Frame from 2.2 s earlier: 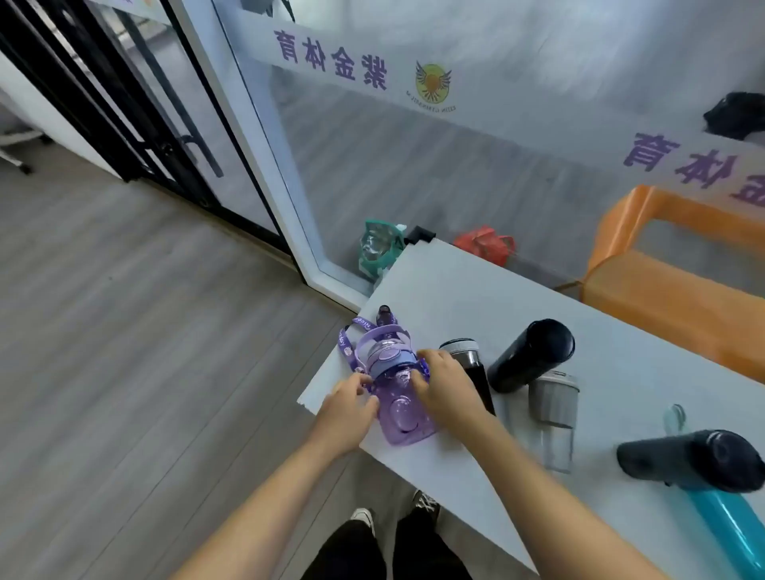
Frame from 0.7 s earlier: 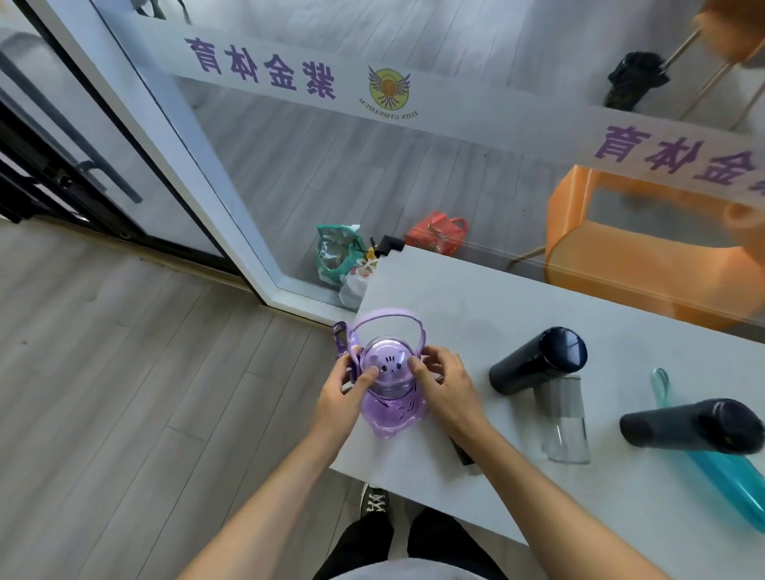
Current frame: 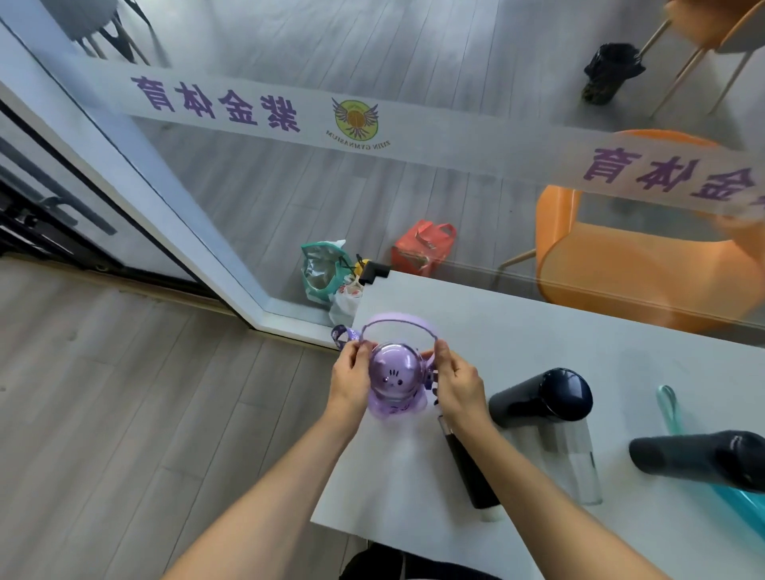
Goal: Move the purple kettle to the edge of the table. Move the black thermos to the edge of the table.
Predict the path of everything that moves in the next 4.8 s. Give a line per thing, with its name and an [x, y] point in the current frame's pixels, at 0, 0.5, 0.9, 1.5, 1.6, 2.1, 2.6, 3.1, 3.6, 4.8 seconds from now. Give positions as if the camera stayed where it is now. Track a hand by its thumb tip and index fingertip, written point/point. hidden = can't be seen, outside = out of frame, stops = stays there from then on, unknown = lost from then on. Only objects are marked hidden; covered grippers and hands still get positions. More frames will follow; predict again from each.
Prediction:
purple kettle with handle: [396, 377] [395, 374] [409, 300] [412, 279] stops
black thermos with silver band: [472, 469] [472, 469] [472, 469] [472, 469] [472, 469] [470, 462] [462, 466] [458, 418] [449, 403] [519, 293]
left hand: [371, 344]/[381, 348] [376, 353]/[362, 337] [399, 276]/[383, 271] [397, 258]/[381, 252] [393, 267]/[378, 258] [404, 417]/[407, 410] [431, 446]/[442, 439] [415, 405]/[422, 402] [423, 387]/[426, 372] [488, 312]/[497, 283]
right hand: [438, 341]/[420, 363] [422, 359]/[433, 349] [436, 283]/[441, 283] [443, 263]/[448, 266] [447, 271]/[453, 274] [470, 414]/[478, 401] [461, 450]/[466, 428] [472, 414]/[463, 403] [471, 377]/[459, 398] [533, 280]/[520, 287]

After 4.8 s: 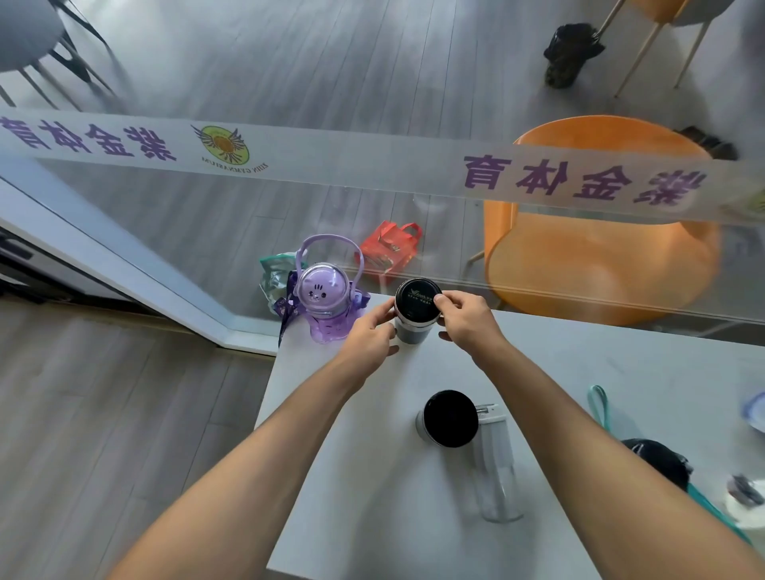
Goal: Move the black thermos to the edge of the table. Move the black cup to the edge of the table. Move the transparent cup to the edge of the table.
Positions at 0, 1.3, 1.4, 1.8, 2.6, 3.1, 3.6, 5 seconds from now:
tall black cup: [448, 419] [445, 423] [444, 424] [461, 380] [510, 327] stops
transparent cup with gray lid: [494, 463] [494, 463] [494, 463] [494, 463] [494, 463] [494, 463] [491, 461] [538, 403]
left hand: [388, 332]/[401, 300] [418, 411]/[436, 403] [418, 412]/[436, 402] [446, 372]/[455, 359] [503, 316]/[502, 306] [503, 311]/[498, 300] [458, 417]/[453, 419] [519, 413]/[514, 398]
right hand: [434, 294]/[429, 300] [478, 401]/[465, 424] [473, 398]/[462, 424] [480, 371]/[480, 372] [539, 310]/[529, 313] [549, 306]/[538, 310] [510, 421]/[510, 421] [569, 405]/[568, 412]

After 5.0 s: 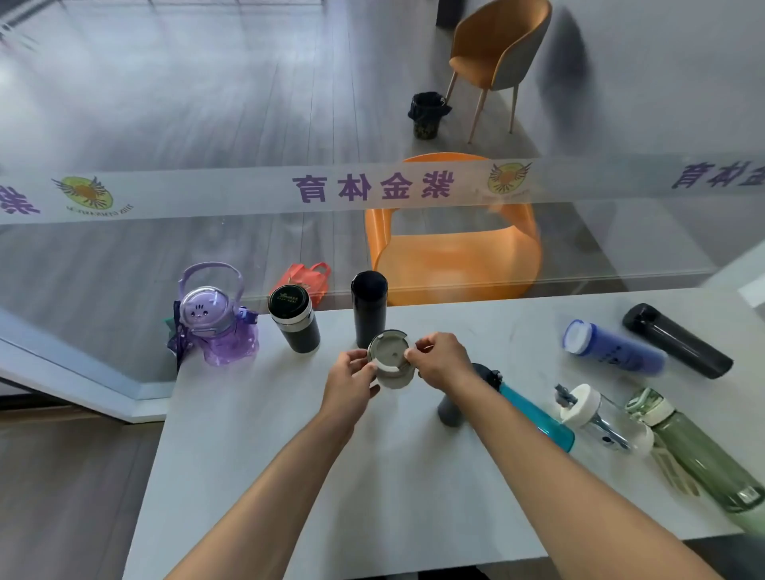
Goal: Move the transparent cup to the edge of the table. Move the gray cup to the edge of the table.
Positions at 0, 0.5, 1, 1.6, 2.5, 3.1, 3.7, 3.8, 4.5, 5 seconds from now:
transparent cup with gray lid: [391, 358] [435, 320] [439, 317] [440, 321] [440, 321] [440, 321] [440, 321] [440, 321] [438, 317] [442, 315]
gray cup with black lid: [460, 401] [460, 401] [460, 401] [460, 401] [499, 361] [529, 320] [522, 318] [521, 317] [513, 306] [512, 303]
left hand: [373, 366]/[371, 357] [414, 337]/[420, 317] [424, 330]/[426, 312] [433, 350]/[435, 336] [492, 358]/[494, 344] [531, 326]/[527, 312] [526, 322]/[513, 307] [526, 323]/[511, 307] [457, 329]/[449, 296] [475, 325]/[463, 292]
right hand: [409, 350]/[413, 359] [455, 314]/[456, 322] [458, 311]/[460, 322] [481, 324]/[480, 325] [530, 349]/[529, 347] [552, 310]/[542, 306] [545, 303]/[534, 300] [545, 299]/[534, 297] [514, 311]/[519, 288] [524, 316]/[536, 286]

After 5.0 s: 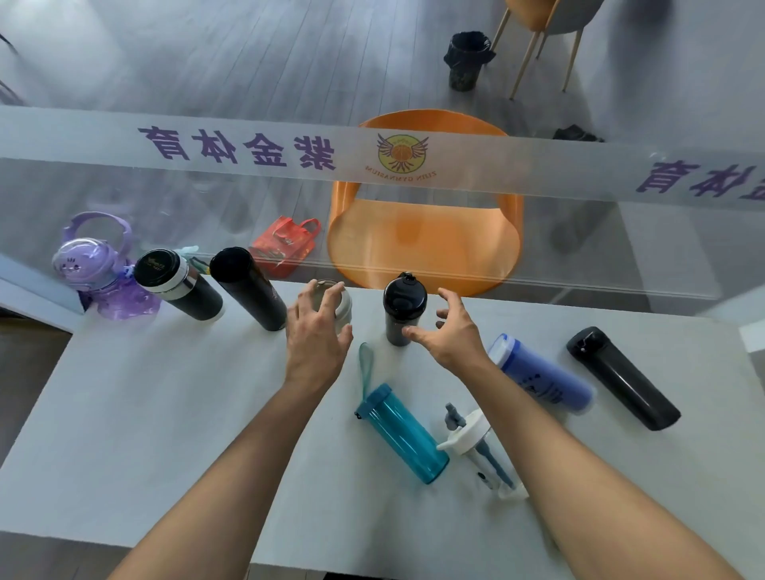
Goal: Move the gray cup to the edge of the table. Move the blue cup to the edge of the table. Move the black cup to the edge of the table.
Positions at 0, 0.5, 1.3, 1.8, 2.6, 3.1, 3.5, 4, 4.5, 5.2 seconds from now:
blue cup with white lid: [541, 374] [532, 368] [508, 344] [473, 313] [470, 317] stops
black flip-top cup: [623, 378] [623, 378] [623, 378] [623, 378] [623, 378] [623, 378] [619, 375] [596, 361] [546, 321] [552, 327]
left hand: [347, 327]/[341, 287] [438, 375]/[436, 344] [415, 311]/[412, 279] [408, 333]/[403, 287] [411, 336]/[402, 285] [488, 365]/[492, 334] [537, 396]/[536, 376] [529, 410]/[523, 390] [506, 428]/[493, 399] [509, 451]/[472, 409]
right hand: [404, 326]/[441, 291] [504, 366]/[517, 335] [491, 353]/[507, 315] [460, 332]/[492, 292] [453, 332]/[491, 300] [526, 360]/[553, 328] [600, 370]/[615, 348] [591, 371]/[607, 344] [545, 342]/[565, 311] [554, 395]/[576, 365]

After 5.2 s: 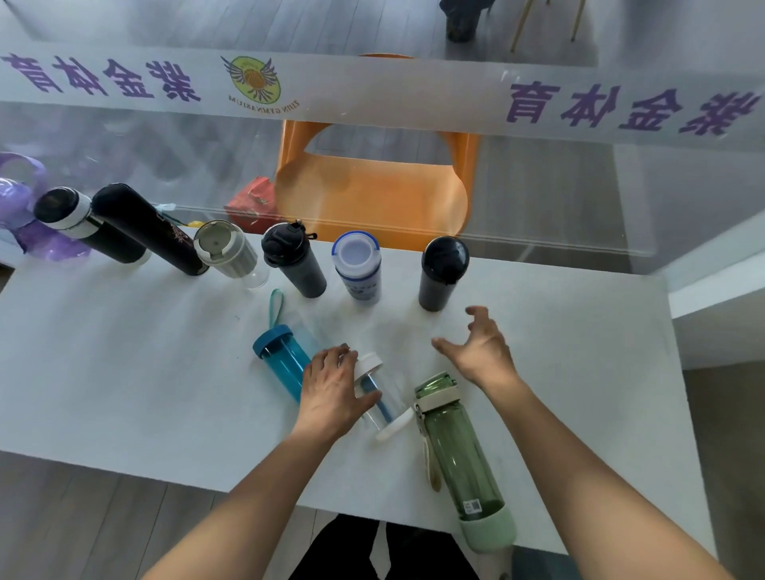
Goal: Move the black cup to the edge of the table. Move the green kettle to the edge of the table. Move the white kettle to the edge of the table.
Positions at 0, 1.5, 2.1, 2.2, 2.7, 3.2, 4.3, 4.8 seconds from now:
green kettle bottle: [463, 462] [494, 421] [536, 291] [537, 282] [539, 285] [533, 287] stops
clear kettle with white lid: [378, 395] [385, 425] [384, 421] [385, 420] [371, 414] [365, 408] [539, 390] [582, 320]
left hand: [381, 389]/[355, 351] [399, 415]/[399, 389] [411, 408]/[405, 375] [413, 409]/[405, 374] [404, 406]/[395, 372] [374, 413]/[351, 371] [477, 429]/[498, 408] [548, 365]/[551, 325]
right hand: [433, 339]/[468, 313] [472, 400]/[520, 381] [513, 299]/[565, 275] [515, 292]/[566, 265] [512, 297]/[562, 271] [455, 393]/[473, 377] [520, 409]/[573, 384] [574, 340]/[619, 308]

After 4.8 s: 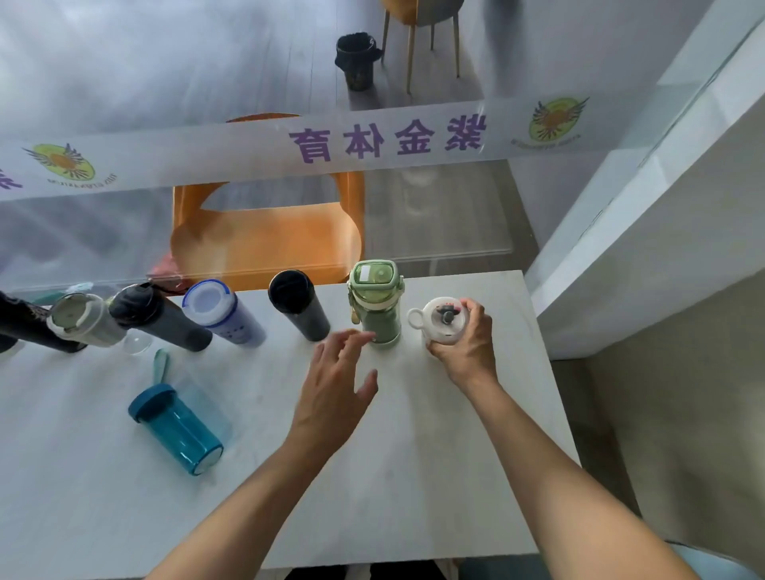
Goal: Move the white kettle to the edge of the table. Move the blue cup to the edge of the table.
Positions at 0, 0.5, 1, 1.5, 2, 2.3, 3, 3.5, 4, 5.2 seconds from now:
clear kettle with white lid: [443, 323] [446, 308] [445, 302] [444, 300] [441, 307] stops
teal blue cup with strap: [176, 428] [176, 428] [176, 428] [176, 428] [176, 428] [176, 428] [177, 428] [191, 417] [359, 412] [520, 299]
left hand: [376, 372]/[372, 335] [387, 304]/[389, 252] [387, 301]/[386, 253] [386, 303]/[384, 247] [283, 374]/[282, 335] [176, 432]/[177, 404] [129, 424]/[130, 405] [155, 418]/[157, 405] [325, 435]/[332, 409] [507, 328]/[501, 295]
right hand: [425, 343]/[460, 306] [433, 327]/[462, 290] [430, 321]/[459, 284] [427, 324]/[467, 283] [384, 377]/[407, 353] [263, 410]/[275, 390] [157, 394]/[167, 385] [203, 398]/[218, 394] [376, 416]/[385, 405] [549, 295]/[554, 286]

